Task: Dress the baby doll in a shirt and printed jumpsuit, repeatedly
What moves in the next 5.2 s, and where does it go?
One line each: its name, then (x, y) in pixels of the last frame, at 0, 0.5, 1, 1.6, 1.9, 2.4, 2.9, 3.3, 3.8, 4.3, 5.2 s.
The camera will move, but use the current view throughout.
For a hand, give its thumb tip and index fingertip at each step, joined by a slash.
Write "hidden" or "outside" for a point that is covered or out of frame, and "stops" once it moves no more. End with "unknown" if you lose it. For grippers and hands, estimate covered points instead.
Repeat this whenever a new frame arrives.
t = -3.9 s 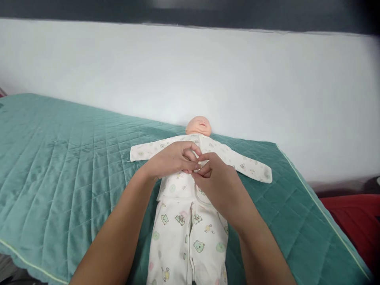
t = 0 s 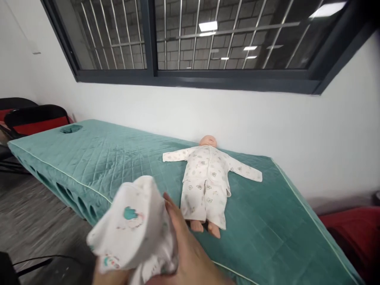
white jumpsuit with teal print: (137, 230) (300, 205) (291, 222) stops
right hand: (155, 280)/(171, 200) (292, 199)/(309, 179) unknown

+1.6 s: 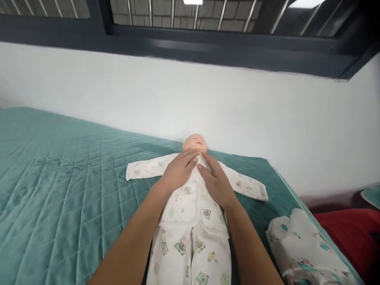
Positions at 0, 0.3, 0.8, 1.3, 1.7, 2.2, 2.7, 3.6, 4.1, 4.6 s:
cream printed baby shirt: (193, 190) (193, 190) (194, 191) (194, 190) (194, 190) (195, 191) (195, 191) (194, 191) (195, 190) (226, 197)
left hand: (195, 158)/(202, 153) (196, 158)/(200, 153) (196, 158)/(201, 154) (196, 159)/(204, 156) (197, 160)/(201, 162) (200, 168)/(203, 168) (200, 169)/(199, 174) (200, 192)/(201, 190) (203, 191)/(200, 188) (169, 156)/(164, 161)
right hand: (199, 163)/(199, 153) (199, 165)/(198, 156) (199, 165)/(198, 158) (198, 166)/(197, 158) (205, 166)/(205, 165) (205, 181)/(201, 171) (205, 180)/(206, 173) (201, 189)/(205, 170) (203, 188)/(201, 186) (226, 175)/(223, 173)

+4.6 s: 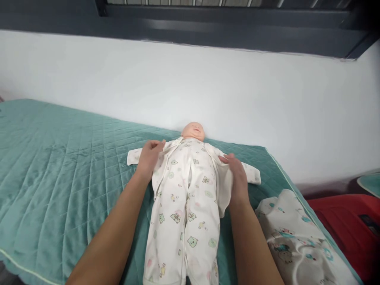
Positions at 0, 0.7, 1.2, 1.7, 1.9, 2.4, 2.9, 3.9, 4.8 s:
baby doll: (190, 169) (190, 169) (190, 169) (190, 169) (190, 169) (190, 169) (199, 173) (192, 169) (184, 166)
cream printed baby shirt: (221, 178) (214, 162) (219, 170) (157, 166) (155, 168) (159, 170) (163, 169) (155, 170) (226, 180)
left hand: (167, 141)/(163, 146) (167, 145)/(165, 142) (157, 144)/(160, 138) (153, 147)/(155, 143) (153, 147)/(154, 145) (150, 148)/(155, 139) (148, 150)/(153, 141) (150, 150)/(152, 141) (222, 161)/(221, 155)
right hand: (221, 158)/(219, 157) (219, 161)/(217, 153) (227, 155)/(219, 151) (195, 140)/(191, 137) (162, 150)/(160, 146) (162, 150)/(160, 145) (169, 146)/(168, 142) (215, 153)/(210, 146) (229, 157)/(226, 159)

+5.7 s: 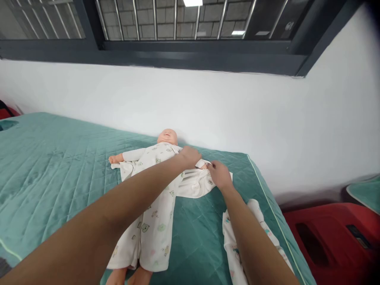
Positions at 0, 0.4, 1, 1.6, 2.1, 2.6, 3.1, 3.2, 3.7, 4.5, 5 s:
cream printed baby shirt: (196, 182) (195, 180) (173, 186) stops
cream printed baby pants: (151, 220) (151, 220) (151, 220) (151, 220) (146, 201) (144, 204) (141, 213) (143, 215) (143, 220) (144, 209) (145, 216)
left hand: (195, 164)/(197, 160) (190, 156)/(192, 153) (178, 152)/(179, 146) (151, 149)/(153, 143) (152, 153)/(155, 146) (147, 157)/(146, 159) (143, 156)/(141, 165) (138, 161)/(136, 170) (136, 189)/(135, 178) (145, 172)/(147, 168) (138, 189)/(138, 190)
right hand: (210, 164)/(207, 167) (212, 164)/(209, 165) (216, 160)/(216, 156) (179, 162)/(180, 155) (159, 155)/(168, 145) (160, 158)/(165, 162) (159, 158)/(166, 165) (160, 158)/(169, 168) (165, 169)/(171, 181) (161, 186)/(168, 183) (162, 186)/(166, 188)

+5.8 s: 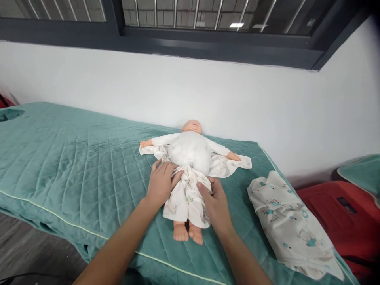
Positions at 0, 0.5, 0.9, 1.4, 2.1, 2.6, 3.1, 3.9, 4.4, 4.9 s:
cream printed baby pants: (188, 196) (186, 183) (188, 187) (186, 194) (187, 199) (187, 202) (184, 242) hidden hidden hidden
left hand: (181, 171)/(178, 170) (180, 162)/(178, 164) (177, 182)/(175, 180) (173, 189)/(173, 186) (176, 221)/(177, 198) (176, 218)/(178, 198) outside/(167, 248) unknown
right hand: (199, 182)/(202, 181) (198, 166)/(199, 169) (201, 169)/(201, 175) (192, 209)/(197, 190) (190, 235)/(195, 196) (191, 221)/(198, 207) (200, 274)/(205, 236) unknown

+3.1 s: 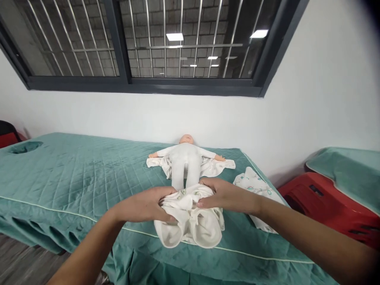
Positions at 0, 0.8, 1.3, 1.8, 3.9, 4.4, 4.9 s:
baby doll: (186, 158) (186, 158) (186, 158) (186, 158) (131, 150) (128, 153) (128, 153)
cream printed baby shirt: (210, 167) (210, 167) (210, 167) (210, 167) (210, 167) (210, 167) (191, 166)
cream printed baby pants: (190, 215) (229, 192) (227, 250) (191, 180) (147, 186) (147, 186) (160, 189)
left hand: (177, 224)/(181, 207) (202, 168)/(218, 155) (266, 159)/(245, 133) (158, 121)/(142, 123) (121, 147)/(125, 155) (127, 161)/(132, 156) (162, 177)/(166, 174)
right hand: (198, 206)/(200, 198) (238, 161)/(225, 155) unknown

